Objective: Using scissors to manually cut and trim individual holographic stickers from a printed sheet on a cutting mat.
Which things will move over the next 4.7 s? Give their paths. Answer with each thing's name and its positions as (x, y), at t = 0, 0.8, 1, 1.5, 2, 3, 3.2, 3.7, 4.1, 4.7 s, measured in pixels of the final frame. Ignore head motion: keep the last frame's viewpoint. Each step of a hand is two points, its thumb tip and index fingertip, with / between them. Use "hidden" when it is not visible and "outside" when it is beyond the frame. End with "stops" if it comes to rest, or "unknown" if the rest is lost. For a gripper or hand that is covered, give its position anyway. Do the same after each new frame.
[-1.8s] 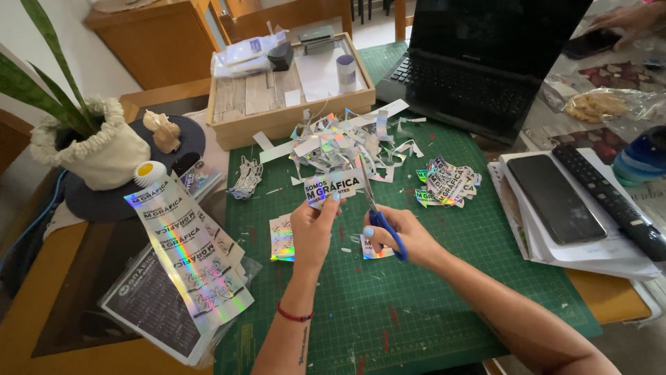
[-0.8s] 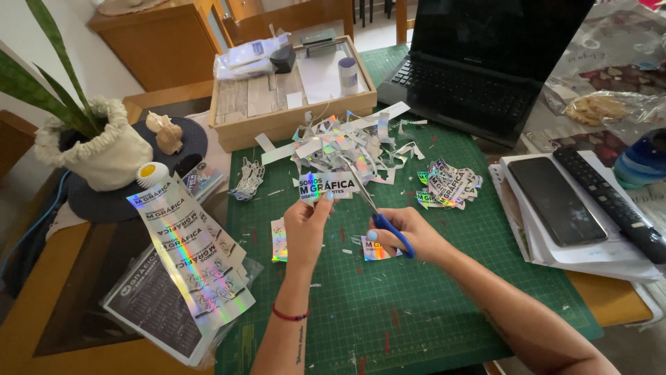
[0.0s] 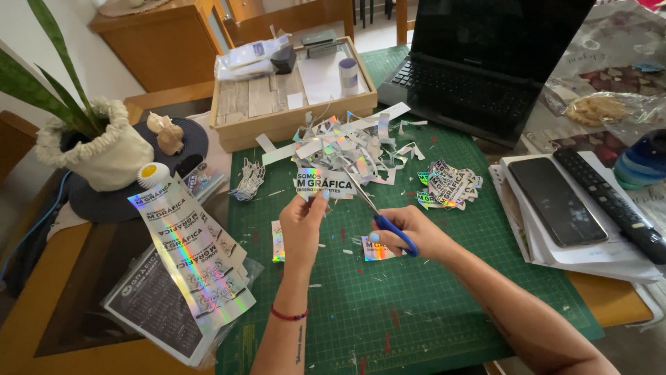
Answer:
blue-handled scissors: (377, 215) (370, 222) (369, 225) (368, 225) (369, 225) (371, 223) (371, 222) (374, 220) stops
trimmed holographic logo sticker: (325, 184) (318, 182) (326, 186) (334, 191) (333, 190) (345, 196) (345, 196) (353, 196) (359, 195) (352, 196)
left hand: (327, 195)/(329, 211) (312, 191)/(320, 202) (318, 194)/(325, 203) (328, 197)/(331, 208) (325, 195)/(329, 208) (337, 201)/(340, 213) (337, 201)/(339, 213) (347, 201)/(349, 212) (353, 203)/(357, 215) (346, 202)/(349, 214)
right hand: (369, 238)/(380, 242) (364, 247)/(376, 250) (361, 250)/(371, 253) (361, 253)/(369, 254) (359, 251)/(372, 256) (361, 249)/(370, 251) (362, 247)/(372, 252) (363, 246)/(369, 247) (362, 243)/(368, 248) (365, 242)/(378, 249)

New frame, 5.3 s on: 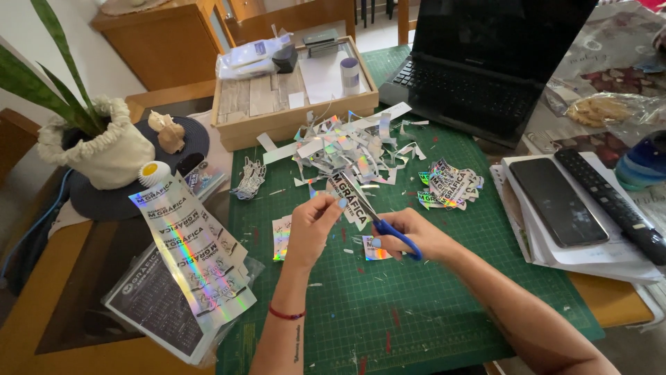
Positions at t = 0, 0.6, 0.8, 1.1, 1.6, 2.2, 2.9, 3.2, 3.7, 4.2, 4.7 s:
trimmed holographic logo sticker: (349, 200) (363, 196) (364, 196) (364, 195) (355, 196) (349, 200) (352, 200) (361, 207) (360, 207) stops
left hand: (341, 204)/(342, 216) (359, 202)/(361, 214) (362, 203)/(364, 216) (360, 202)/(362, 217) (350, 204)/(350, 217) (343, 205)/(342, 219) (346, 208)/(343, 222) (355, 212)/(351, 225) (353, 211)/(351, 223) (352, 208)/(352, 217) (349, 196)/(362, 210)
right hand: (370, 243)/(383, 248) (365, 238)/(370, 245) (365, 237)/(370, 245) (364, 236)/(370, 243) (370, 237)/(378, 243) (369, 239)/(379, 245) (368, 238)/(372, 241) (371, 239)/(379, 244) (368, 237)/(381, 244) (369, 234)/(376, 240) (368, 232)/(373, 237)

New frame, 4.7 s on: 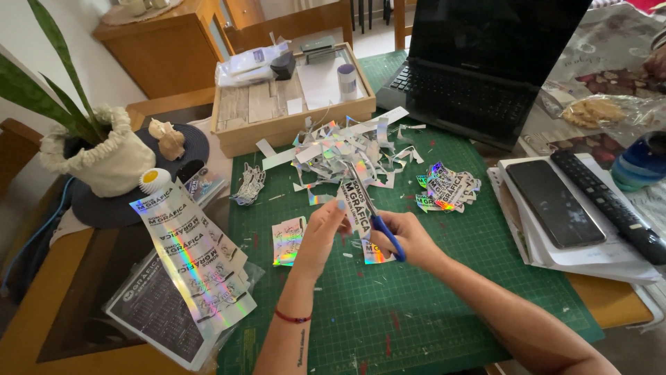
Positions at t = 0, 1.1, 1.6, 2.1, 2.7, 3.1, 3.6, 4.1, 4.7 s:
trimmed holographic logo sticker: (355, 207) (344, 218) (343, 219) (351, 224) (350, 224) (346, 226) (346, 225) (344, 227) (339, 230)
left hand: (346, 201)/(359, 215) (336, 200)/(345, 214) (338, 200)/(345, 217) (349, 204)/(357, 209) (348, 207)/(357, 211) (344, 208)/(351, 211) (345, 207)/(351, 217) (345, 208)/(350, 216) (342, 207)/(347, 224)
right hand: (365, 237)/(371, 242) (361, 243)/(367, 245) (358, 244)/(366, 247) (357, 244)/(361, 248) (358, 244)/(364, 248) (360, 246)/(369, 247) (359, 246)/(366, 250) (360, 247)/(369, 250) (361, 252)/(371, 254)

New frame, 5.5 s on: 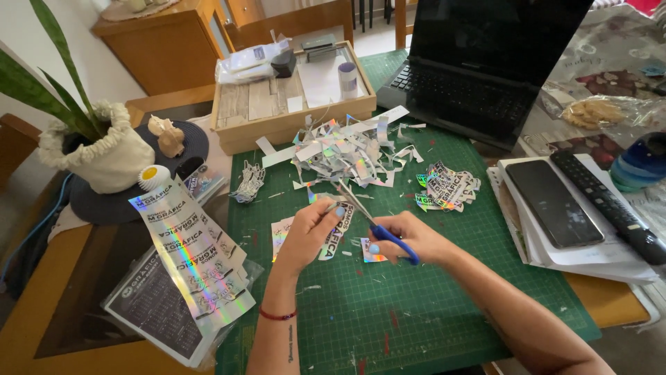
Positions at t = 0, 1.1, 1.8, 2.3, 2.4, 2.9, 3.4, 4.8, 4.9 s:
blue-handled scissors: (374, 224) (471, 140) (445, 154) (400, 187) (395, 194) (374, 216) (367, 223) stops
trimmed holographic logo sticker: (335, 230) (429, 161) (447, 197) stops
rectangular holographic logo sticker: (375, 254) (375, 254) (385, 248) (352, 180) (366, 188) (325, 188) (330, 194) stops
left hand: (340, 210)/(337, 228) (418, 149)/(410, 134) (376, 253)/(357, 239) (349, 204)/(352, 216) (360, 212)/(363, 222) (341, 205)/(349, 218) (350, 208)/(358, 225) stops
right hand: (370, 248)/(379, 250) (437, 163)/(448, 149) (441, 174)/(453, 163) (381, 213)/(386, 198) (377, 218)/(383, 203) (363, 239)/(364, 228) (355, 248)/(365, 246) (356, 249)/(363, 252) (355, 249)/(363, 253)

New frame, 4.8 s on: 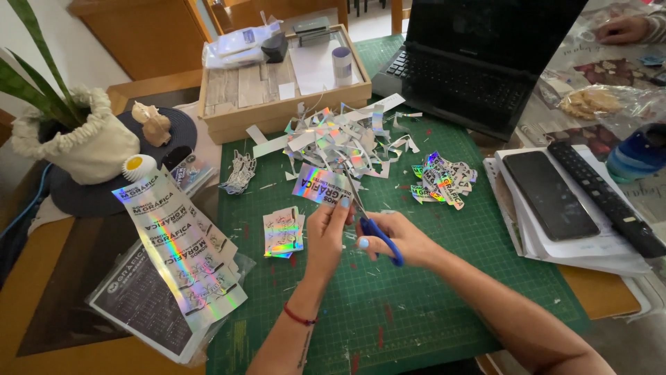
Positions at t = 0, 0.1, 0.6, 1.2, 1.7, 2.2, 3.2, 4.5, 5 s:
rectangular holographic logo sticker: (324, 186) (322, 186) (322, 187) (328, 186) (331, 187) (334, 186) (327, 174) (342, 180) (342, 179)
left hand: (347, 198)/(355, 219) (347, 199)/(355, 219) (346, 199)/(355, 217) (352, 201)/(359, 220) (353, 203)/(360, 222) (357, 203)/(363, 222) (329, 196)/(333, 210) stops

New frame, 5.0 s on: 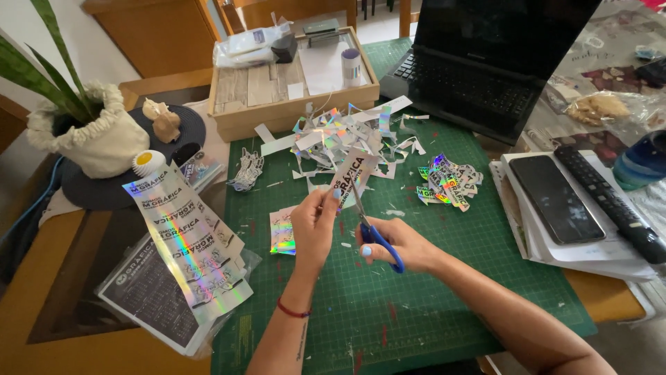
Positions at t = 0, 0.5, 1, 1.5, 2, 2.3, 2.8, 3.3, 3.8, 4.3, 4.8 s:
blue-handled scissors: (364, 221) (366, 225) (366, 227) (367, 227) (372, 214) (374, 210) (372, 212) (374, 211) (377, 208) stops
left hand: (336, 193)/(338, 213) (335, 193)/(336, 211) (335, 192)/(336, 210) (340, 195)/(338, 212) (349, 197)/(350, 217) (355, 201)/(357, 221) (354, 201)/(358, 218) (359, 202)/(360, 222) (363, 206)/(360, 226) stops
right hand: (354, 251)/(359, 250) (359, 254)/(365, 253) (359, 255)/(369, 255) (359, 259)/(368, 255) (364, 243)/(365, 247) (369, 242)/(366, 246) (360, 240)/(365, 243) (360, 237)/(367, 238) stops

